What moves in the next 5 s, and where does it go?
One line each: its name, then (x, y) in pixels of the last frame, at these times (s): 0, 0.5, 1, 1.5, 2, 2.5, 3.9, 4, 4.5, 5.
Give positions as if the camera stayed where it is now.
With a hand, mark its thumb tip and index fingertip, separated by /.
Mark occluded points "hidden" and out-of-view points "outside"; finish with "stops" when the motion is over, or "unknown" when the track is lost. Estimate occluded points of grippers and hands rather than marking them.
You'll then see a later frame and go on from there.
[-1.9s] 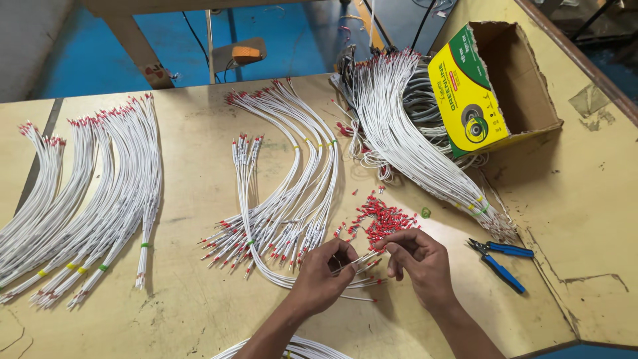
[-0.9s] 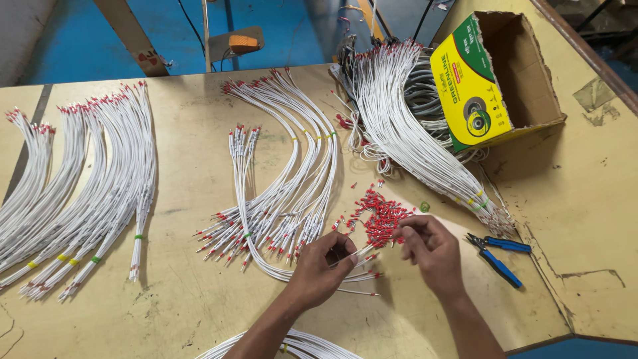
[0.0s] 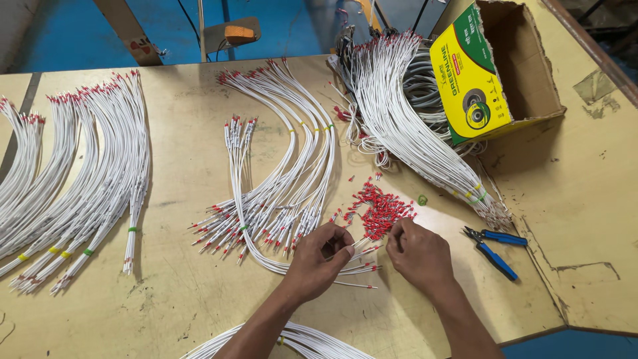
white wire bundle with green tie: (243, 228) (242, 229) (241, 228) (242, 230) (248, 230) (259, 233) (257, 235) (259, 233) (256, 201) (173, 133)
left hand: (351, 249)/(348, 246) (352, 250)/(349, 246) (353, 250)/(350, 246) (355, 250)/(350, 245) (358, 263)/(362, 246) (338, 286)/(336, 269) (333, 267)/(328, 261) (333, 267)/(329, 261) (281, 216)/(281, 219) outside
right hand: (389, 240)/(396, 237) (380, 239)/(377, 231) (380, 238)/(373, 232) (372, 244)/(370, 235) (394, 228)/(393, 218) (403, 231)/(401, 222) (404, 233)/(403, 224) (403, 232)/(402, 223) (401, 231)/(399, 222) (398, 232)/(395, 223)

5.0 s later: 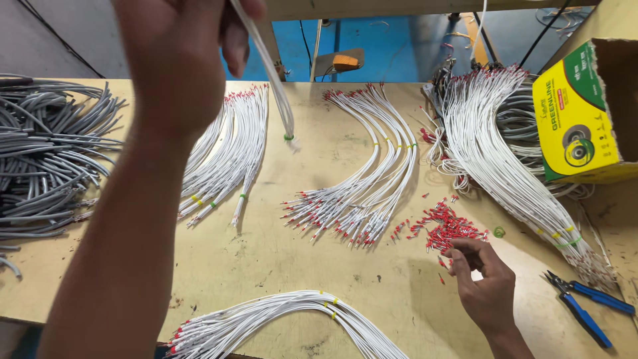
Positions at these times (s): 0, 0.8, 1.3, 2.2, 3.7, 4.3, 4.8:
white wire bundle with green tie: (284, 120) (359, 155) (354, 161) stops
white wire bundle with yellow tie: hidden hidden hidden hidden (311, 337) (293, 311) (303, 310)
left hand: outside/(239, 18) (336, 60)/(344, 61) (335, 91)/(341, 97) (353, 112)/(354, 119) (266, 322)/(275, 305) (272, 301)/(283, 287) (239, 211)/(231, 189)
right hand: (454, 252)/(453, 243) (435, 255)/(436, 244) (429, 254)/(429, 246) (428, 250)/(429, 243) (430, 322)/(428, 322) (424, 351)/(414, 340) (424, 340)/(417, 330)

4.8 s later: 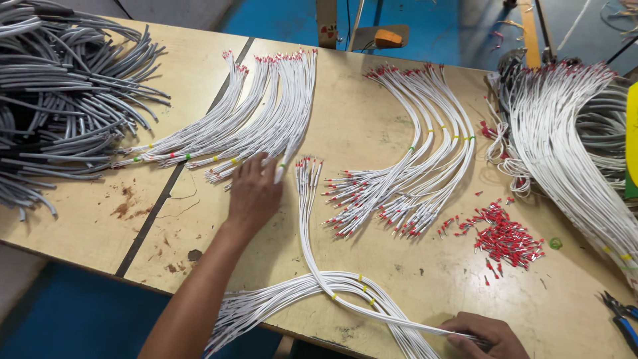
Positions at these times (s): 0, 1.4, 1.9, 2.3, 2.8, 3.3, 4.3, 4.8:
white wire bundle with yellow tie: (327, 289) (317, 290) (320, 292) (330, 277) stops
left hand: (278, 182)/(274, 158) outside/(453, 329) (436, 330)/(434, 320) (465, 292)/(455, 298) (465, 276)/(466, 287) (466, 282)/(465, 282) (469, 288)/(461, 290) (482, 292)/(468, 291)
right hand: (451, 339)/(444, 327) (490, 319)/(490, 315) (497, 325)/(495, 320) (498, 306)/(490, 294) (476, 283)/(470, 282) (475, 288)/(470, 283) (485, 288)/(480, 284) (501, 286)/(492, 286)

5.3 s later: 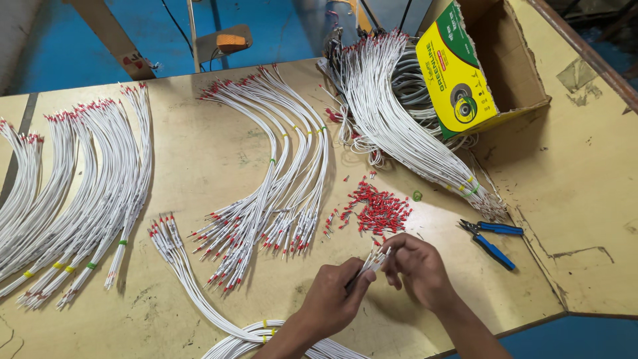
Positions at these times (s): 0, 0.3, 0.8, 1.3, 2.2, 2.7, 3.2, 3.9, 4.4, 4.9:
white wire bundle with yellow tie: (237, 332) (233, 328) (218, 315) (229, 325) (238, 328) (236, 327) (235, 330) (238, 334) (239, 337) (240, 349)
left hand: (372, 275)/(362, 283) (369, 275)/(361, 282) (364, 277)/(361, 281) (361, 280)/(363, 284) (367, 280)/(369, 285) (366, 280)/(369, 283) (362, 277)/(362, 288) (378, 308)/(371, 316) (383, 310)/(378, 319) (381, 311)/(375, 322)
right hand: (400, 253)/(387, 251) (388, 260)/(387, 260) (381, 262)/(385, 265) (396, 243)/(382, 252) (394, 253)/(394, 264) (392, 252)/(393, 262) (400, 240)/(392, 254) (387, 302)/(391, 305) (398, 299)/(405, 299) (435, 247)/(448, 253)

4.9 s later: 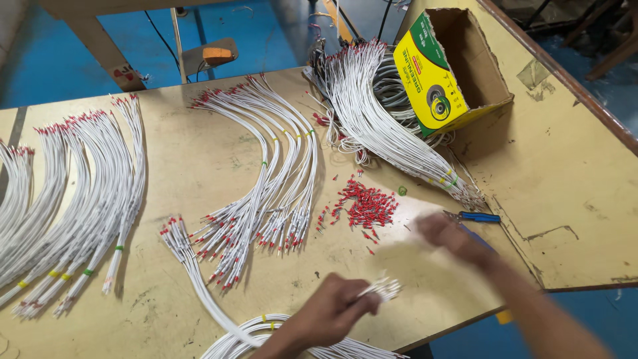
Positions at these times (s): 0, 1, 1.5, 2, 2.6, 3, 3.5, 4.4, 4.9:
white wire bundle with yellow tie: (243, 337) (240, 335) (217, 328) (195, 321) (231, 347) (240, 335) (233, 330) stops
left hand: (375, 293)/(369, 305) (377, 336)/(374, 334) unknown
right hand: (421, 234)/(434, 239) (400, 331)/(406, 326) outside/(424, 352) (442, 328)/(448, 332) (411, 284)/(390, 303) (373, 314)/(379, 303) (496, 142)/(495, 146) (372, 217)/(356, 218) (360, 227)/(364, 233)

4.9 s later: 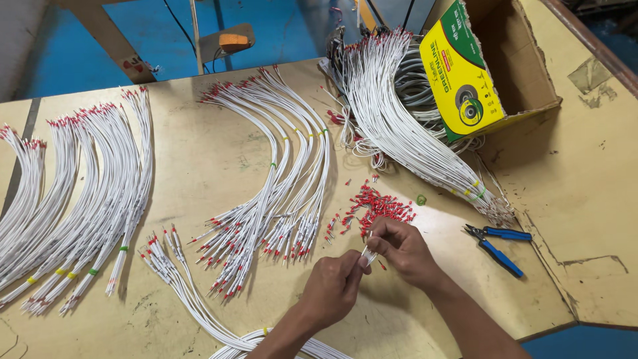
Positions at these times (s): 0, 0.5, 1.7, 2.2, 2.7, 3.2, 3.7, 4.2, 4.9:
left hand: (363, 263)/(364, 270) (368, 276)/(366, 285) (369, 260)/(366, 275) (367, 276)/(367, 288) (367, 267)/(365, 272) (367, 265)/(365, 269) (368, 267)/(365, 272) (370, 270)/(365, 273) (375, 291)/(367, 295)
right hand: (370, 240)/(374, 246) (433, 195)/(427, 203) (381, 232)/(386, 240) (427, 204)/(424, 213) (379, 252)/(379, 251) (380, 253)/(380, 251) (382, 252)/(383, 251) (382, 254)/(380, 250) (441, 206)/(434, 207)

